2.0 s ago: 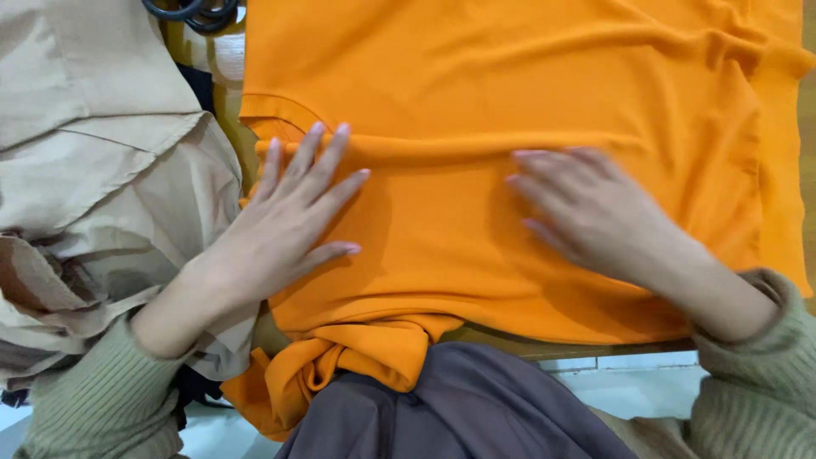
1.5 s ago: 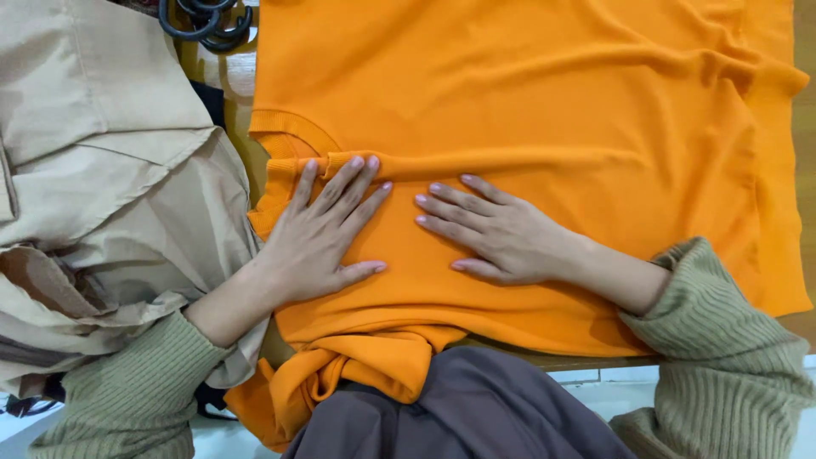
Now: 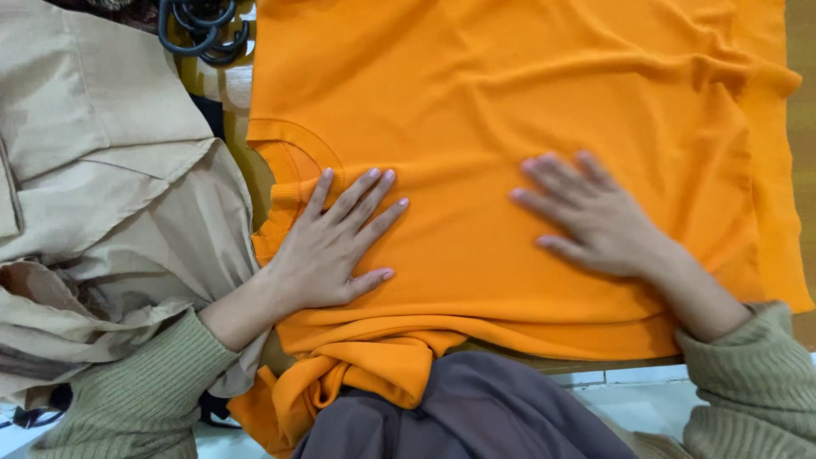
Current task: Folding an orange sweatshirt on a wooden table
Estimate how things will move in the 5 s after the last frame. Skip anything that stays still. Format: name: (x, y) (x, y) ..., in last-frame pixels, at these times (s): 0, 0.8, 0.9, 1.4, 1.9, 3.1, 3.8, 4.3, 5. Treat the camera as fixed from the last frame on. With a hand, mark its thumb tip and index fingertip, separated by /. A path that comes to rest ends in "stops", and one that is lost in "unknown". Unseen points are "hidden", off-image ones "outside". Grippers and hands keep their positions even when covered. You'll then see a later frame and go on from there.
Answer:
left hand: (393, 272)/(407, 200) (394, 275)/(406, 204) (395, 276)/(406, 204) (395, 278)/(405, 206) (395, 282)/(406, 210) (395, 288)/(405, 217) stops
right hand: (538, 242)/(515, 190) (604, 402)/(590, 394) (596, 394)/(580, 385) (564, 344)/(543, 319) (520, 199)/(503, 159) (576, 72)/(588, 18) (592, 53)/outside (608, 34)/outside outside

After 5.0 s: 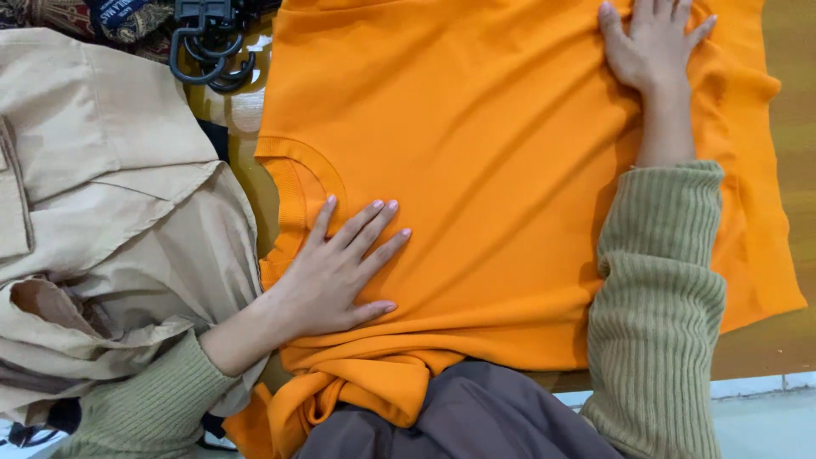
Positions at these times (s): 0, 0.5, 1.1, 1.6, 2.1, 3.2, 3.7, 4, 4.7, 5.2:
left hand: (396, 304)/(407, 230) (414, 108)/(403, 52) (412, 104)/(402, 42) (413, 103)/(402, 42) (411, 103)/(400, 44) (412, 102)/(401, 43) (410, 106)/(400, 47) stops
right hand: (603, 8)/outside (605, 4)/outside (500, 44)/outside (517, 39)/(551, 0) (618, 21)/outside (621, 3)/outside (646, 8)/outside (682, 43)/(706, 68) (736, 35)/(728, 25) (698, 106)/(740, 69)

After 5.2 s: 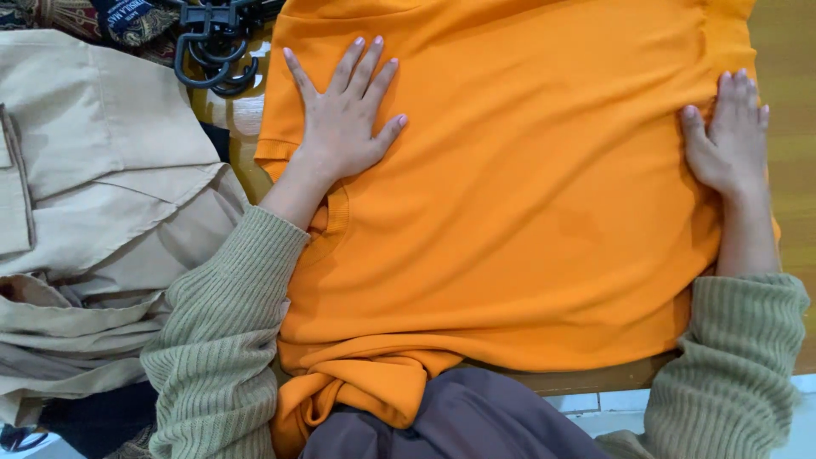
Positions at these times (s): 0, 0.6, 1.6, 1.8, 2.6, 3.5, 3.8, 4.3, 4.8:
orange sweatshirt: (513, 186) (508, 187) (510, 189) (510, 191) (507, 187) (508, 193) (507, 194) (501, 199) (504, 190)
left hand: (405, 116)/(394, 58) (403, 116)/(391, 59) (402, 115)/(391, 57) (403, 116)/(393, 58) (398, 115)/(386, 59) (395, 120)/(383, 65) (463, 260)/(500, 207) (485, 358)/(530, 334) (448, 234)/(462, 176)
right hand: (688, 110)/(727, 75) (699, 121)/(729, 89) (687, 131)/(730, 97) (693, 124)/(720, 86) (647, 144)/(688, 100) (621, 187)/(659, 123) (581, 218)/(597, 146) (591, 202)/(619, 141) (608, 173)/(645, 120)

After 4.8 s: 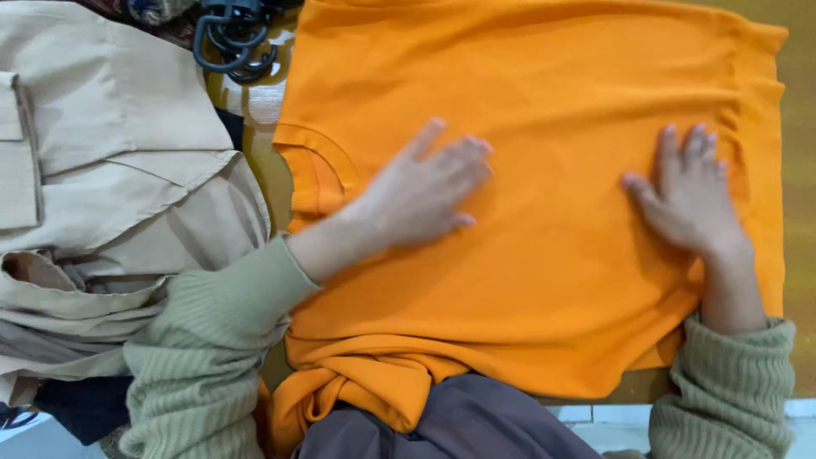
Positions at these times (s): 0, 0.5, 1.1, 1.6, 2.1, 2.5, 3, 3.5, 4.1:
left hand: (468, 226)/(487, 169) (398, 169)/(409, 109) stops
right hand: (630, 178)/(671, 128) (512, 166)/(521, 97) (571, 106)/(577, 52) (450, 213)/(429, 154) (596, 78)/(644, 39) (501, 141)/(485, 97) (555, 100)/(586, 51) (592, 80)/(609, 35) (523, 126)/(512, 80)

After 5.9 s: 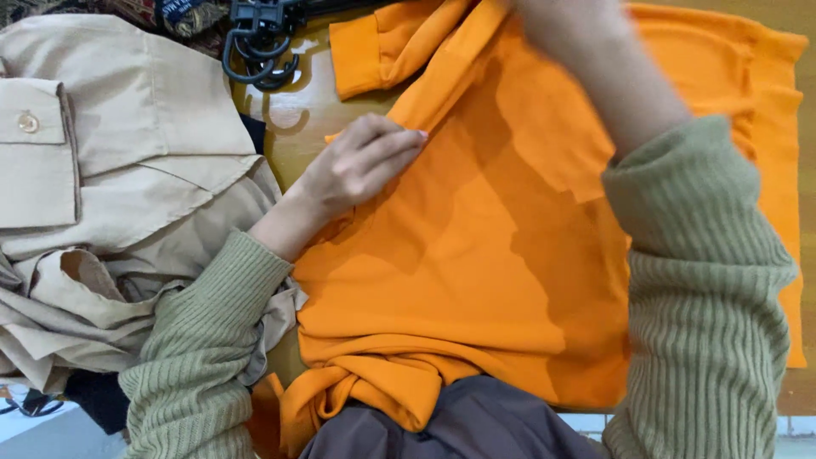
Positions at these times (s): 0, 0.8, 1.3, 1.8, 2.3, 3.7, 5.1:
orange sweatshirt: (538, 201) (556, 209) (553, 198) (547, 197) (544, 199) (552, 193) (547, 192)
left hand: (413, 155)/(419, 151) (334, 89)/(353, 85) (434, 101)/(441, 37) (401, 62)/(415, 66) (399, 60)/(396, 69) (443, 127)/(449, 65) (442, 124)/(448, 59)

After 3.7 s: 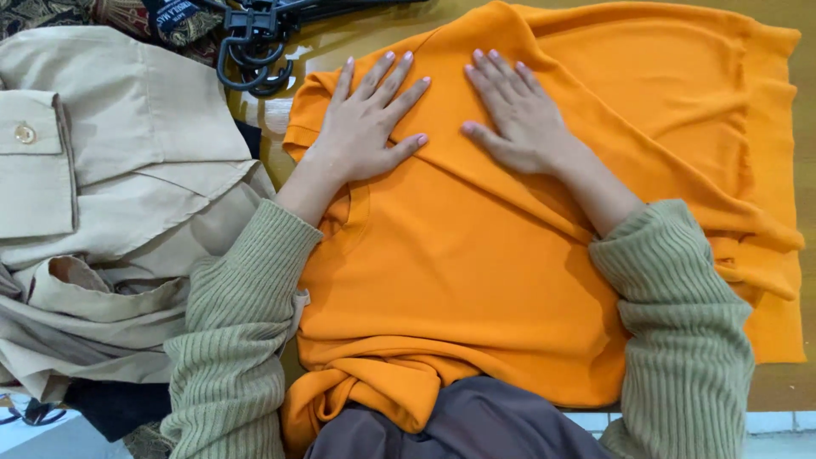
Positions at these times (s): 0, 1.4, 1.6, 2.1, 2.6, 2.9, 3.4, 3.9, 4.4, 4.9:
left hand: (425, 139)/(428, 78) (424, 136)/(427, 73) (423, 135)/(425, 74) (423, 132)/(425, 74) (419, 131)/(421, 75) (419, 127)/(421, 73) stops
right hand: (467, 128)/(468, 70) (496, 107)/(527, 49) (554, 170)/(571, 112) (450, 190)/(448, 124) (525, 261)/(526, 192) (574, 252)/(638, 189) (423, 120)/(446, 55) (660, 288)/(660, 192) (552, 191)/(549, 144) (582, 208)/(579, 153)

